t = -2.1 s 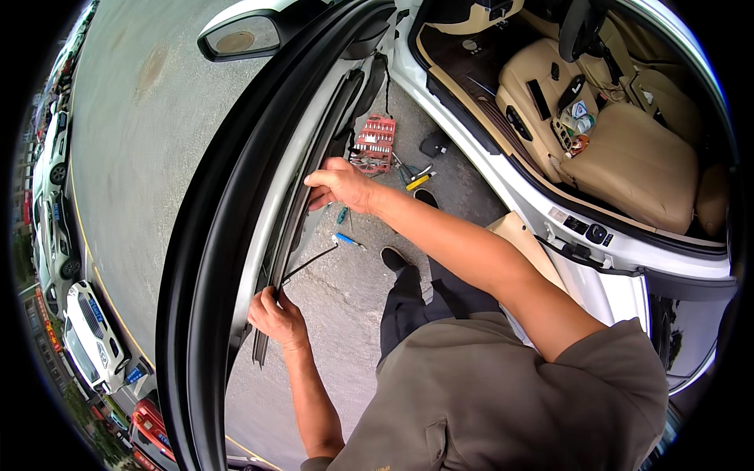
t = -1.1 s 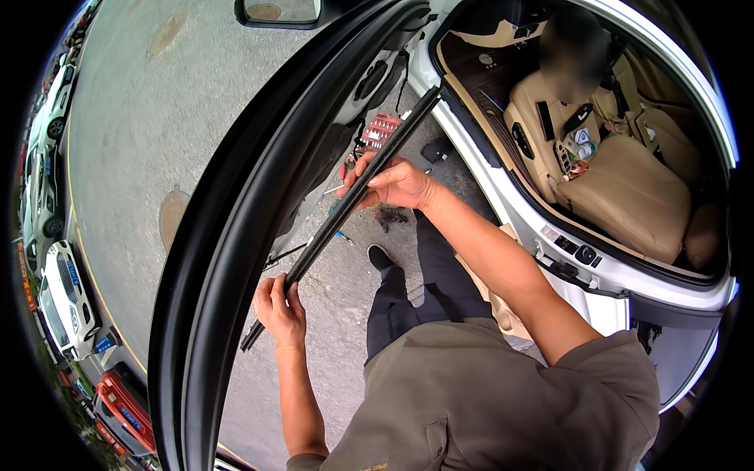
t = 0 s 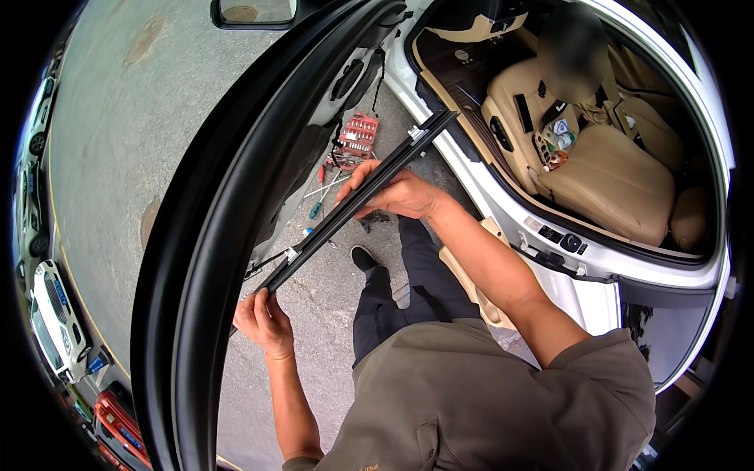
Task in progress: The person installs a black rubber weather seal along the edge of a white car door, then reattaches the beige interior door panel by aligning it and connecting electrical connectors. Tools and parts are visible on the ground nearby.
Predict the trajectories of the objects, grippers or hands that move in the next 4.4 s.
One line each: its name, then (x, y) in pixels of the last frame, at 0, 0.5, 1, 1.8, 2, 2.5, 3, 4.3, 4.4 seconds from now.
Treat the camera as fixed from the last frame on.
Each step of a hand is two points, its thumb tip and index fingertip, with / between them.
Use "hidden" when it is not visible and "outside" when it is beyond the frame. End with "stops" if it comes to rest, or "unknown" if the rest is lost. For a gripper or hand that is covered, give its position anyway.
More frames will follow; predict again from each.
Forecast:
black rubber weather seal strip: (342, 214) (337, 224) (333, 233) (326, 233) (327, 232) (328, 236) (322, 238) (337, 241) (335, 241)
right hand: (365, 200)/(355, 185) (363, 206)/(352, 193) (359, 213)/(355, 202) (354, 212)/(338, 199) (349, 207)/(338, 198) (347, 202)/(343, 199) (349, 198)/(342, 197) (349, 202)/(356, 209) (348, 202)/(355, 210)

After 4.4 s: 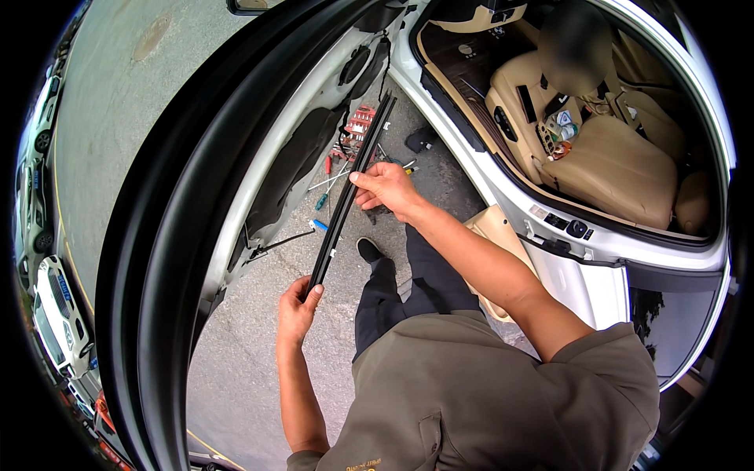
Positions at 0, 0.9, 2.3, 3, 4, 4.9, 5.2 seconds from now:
black rubber weather seal strip: (339, 215) (332, 221) (260, 143) (259, 135) hidden hidden hidden
left hand: (321, 285)/(317, 281) (307, 283)/(304, 279) (240, 205)/(224, 196) (234, 204)/(220, 194) unknown
right hand: (353, 174)/(360, 184) (355, 178)/(358, 188) (296, 78)/(300, 89) (297, 81)/(300, 93) (314, 77)/(307, 88) (323, 76)/(317, 88) (331, 82)/(322, 96)

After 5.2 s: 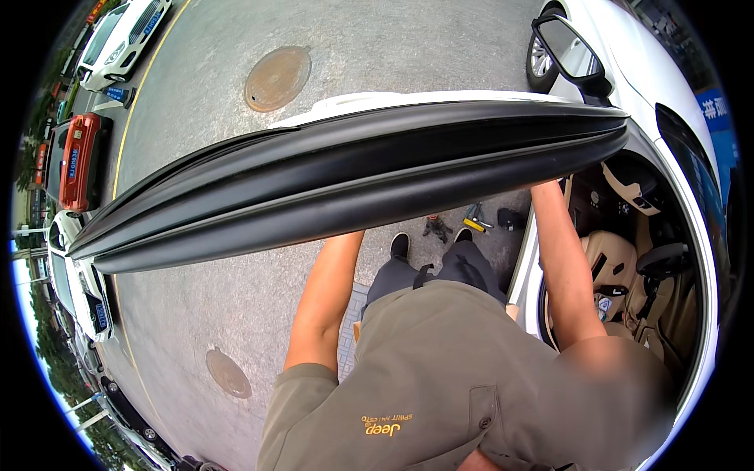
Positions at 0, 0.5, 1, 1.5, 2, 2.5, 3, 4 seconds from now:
black rubber weather seal strip: hidden hidden hidden (552, 192) (473, 270) (480, 286) (476, 292) (476, 296)
right hand: (542, 127)/(526, 126) (512, 151)/(501, 155) (499, 161)/(489, 166) (517, 181)/(501, 186) (551, 285)/(548, 261) (548, 304)/(544, 289) (537, 307)/(538, 293) (529, 333)/(538, 317)

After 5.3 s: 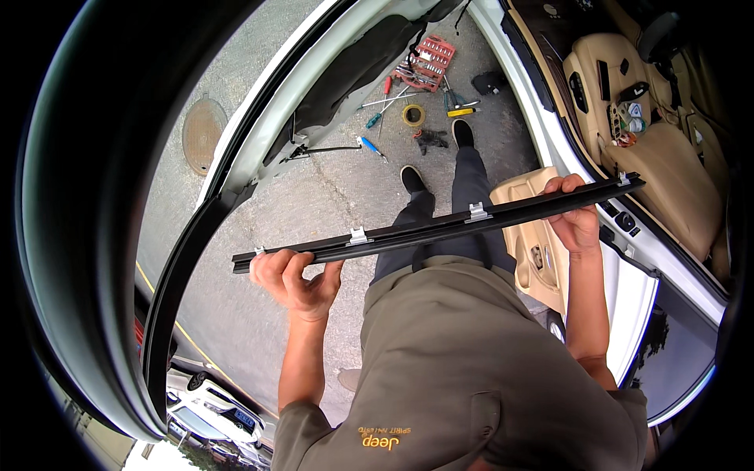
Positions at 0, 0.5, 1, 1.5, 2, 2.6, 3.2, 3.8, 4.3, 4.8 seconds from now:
black rubber weather seal strip: (422, 232) (425, 229) (417, 222) (487, 201) (540, 184) (526, 187) (429, 211) (418, 202) (405, 116) (332, 87)
left hand: (345, 250)/(307, 254) (349, 249)/(316, 250) (343, 246)/(310, 246) (329, 242)/(315, 247) (328, 237)/(307, 241) (329, 240)/(306, 241) (325, 238)/(303, 241) (312, 234)/(290, 235) (297, 226)/(291, 222) (282, 217)/(270, 210)
right hand: (567, 211)/(563, 184) (567, 207)/(566, 183) (563, 197)/(558, 172) (562, 192)/(559, 166) (558, 191)/(555, 165) (556, 190)/(552, 164) (553, 192)/(551, 167) (544, 188)/(541, 164) (439, 102)/(423, 84) (350, 39)/(368, 60)

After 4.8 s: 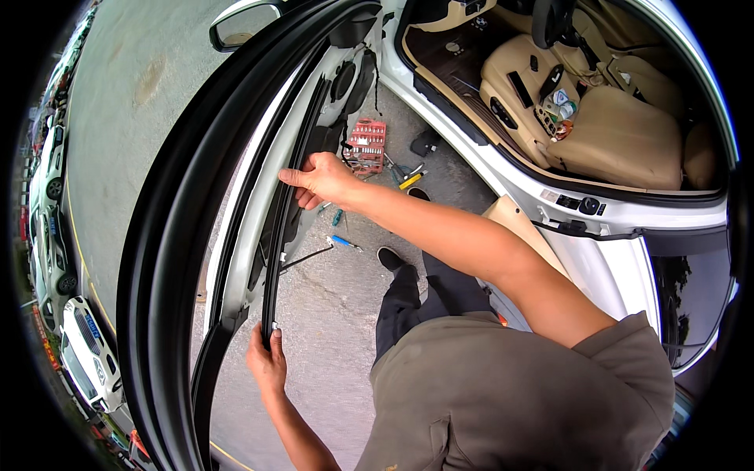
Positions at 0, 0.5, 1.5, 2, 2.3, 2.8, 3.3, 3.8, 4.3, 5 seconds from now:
black rubber weather seal strip: (280, 214) (248, 183) (245, 167) (245, 168) (246, 167) (246, 166) (245, 170) (248, 171) (252, 166) (250, 163)
left hand: (277, 330)/(265, 326) (233, 289)/(221, 284) (217, 263)/(210, 262) (216, 265)/(203, 260) (214, 263)/(206, 260) (217, 264)/(203, 259) (218, 265)/(205, 260) (224, 265)/(213, 258) stops
right hand: (279, 173)/(300, 182) (271, 121)/(279, 135) (275, 111)/(282, 125) (276, 110)/(281, 125) (276, 111)/(281, 126) (274, 110)/(281, 126) (275, 109)/(280, 125) (277, 109)/(284, 123) (295, 86)/(296, 105) (283, 101)/(290, 115)

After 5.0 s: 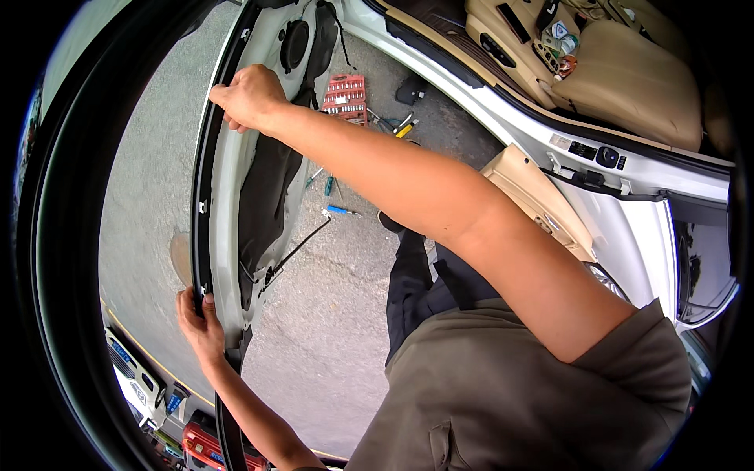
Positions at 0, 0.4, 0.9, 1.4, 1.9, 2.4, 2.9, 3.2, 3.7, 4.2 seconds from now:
black rubber weather seal strip: (201, 183) (205, 177) (199, 183) (205, 181) (200, 168) (219, 61) (209, 190) (192, 189) (170, 189) (179, 194)
left hand: (207, 293)/(196, 288) (209, 233)/(186, 212) (233, 46)/(220, 31) (229, 66)/(221, 40) (228, 52)/(215, 38) (225, 59)/(214, 43) (215, 89)/(194, 85) (216, 83)/(196, 83) (203, 86)/(189, 81) (214, 96)/(206, 90)
right hand: (217, 97)/(230, 112) (216, 100)/(232, 113) (257, 116)/(263, 131) (320, 124)/(326, 136) (368, 149)/(368, 159) (369, 96)/(366, 94) (236, 44)/(225, 42) (244, 20)/(239, 14) (234, 16)/(225, 14) (242, 16)/(232, 11)

